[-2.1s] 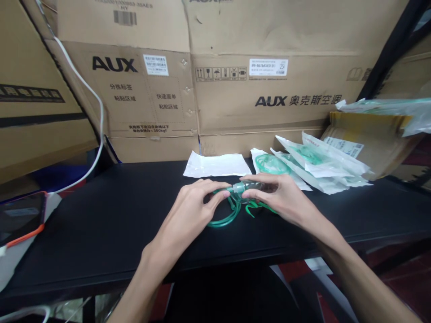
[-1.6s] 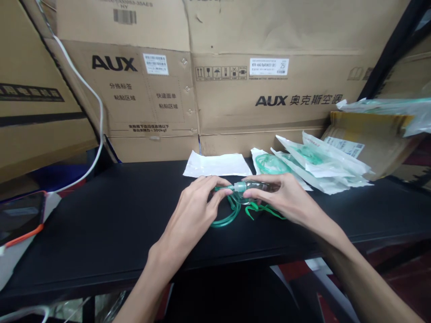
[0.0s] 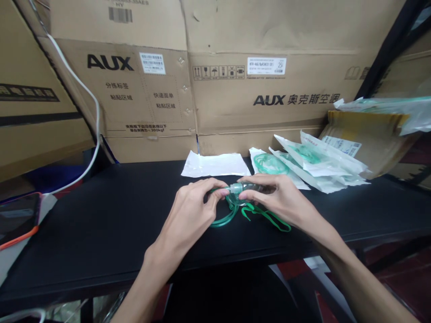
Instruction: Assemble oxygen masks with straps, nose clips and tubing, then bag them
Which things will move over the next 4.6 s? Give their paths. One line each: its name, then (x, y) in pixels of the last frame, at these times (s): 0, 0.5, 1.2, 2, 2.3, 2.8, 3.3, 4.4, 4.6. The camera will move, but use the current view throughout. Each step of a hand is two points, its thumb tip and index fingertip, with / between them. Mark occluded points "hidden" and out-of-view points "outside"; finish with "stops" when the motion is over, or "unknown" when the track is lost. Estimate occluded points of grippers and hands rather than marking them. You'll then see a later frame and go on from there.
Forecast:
right hand: (238, 194)/(234, 188) (238, 196)/(234, 189) (242, 197)/(237, 193) (241, 194)/(236, 195) (241, 193)/(236, 189) (234, 197)/(231, 190) (237, 197)/(237, 200) (241, 194)/(241, 200) (242, 193)/(241, 201)

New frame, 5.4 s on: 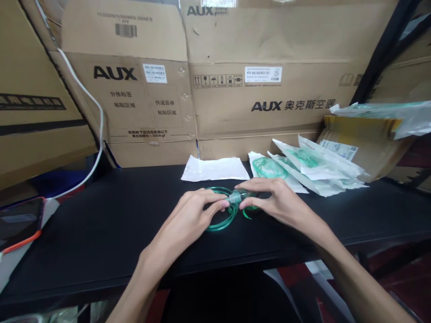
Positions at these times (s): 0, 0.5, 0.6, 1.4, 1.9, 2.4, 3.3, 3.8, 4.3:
clear oxygen mask with green strap: (242, 196) (242, 196) (242, 195) (244, 201) (242, 202) (242, 204) (241, 198) (237, 193) (245, 199)
coiled green oxygen tubing: (218, 210) (218, 209) (218, 209) (218, 210) (217, 210) (217, 210) (219, 214) (212, 214) (211, 221)
left hand: (227, 202)/(232, 206) (225, 200)/(230, 201) (225, 200)/(230, 201) (227, 199)/(231, 203) (226, 198)/(230, 197) (222, 197)/(228, 200) (222, 201)/(228, 202) (206, 211)/(204, 216) (211, 204)/(213, 209)
right hand: (240, 204)/(235, 203) (240, 202)/(236, 203) (240, 201)/(236, 204) (237, 201)/(235, 195) (236, 199)/(241, 208) (238, 200)/(245, 213) (237, 201)/(234, 202) (242, 208)/(225, 199) (244, 239)/(224, 237)

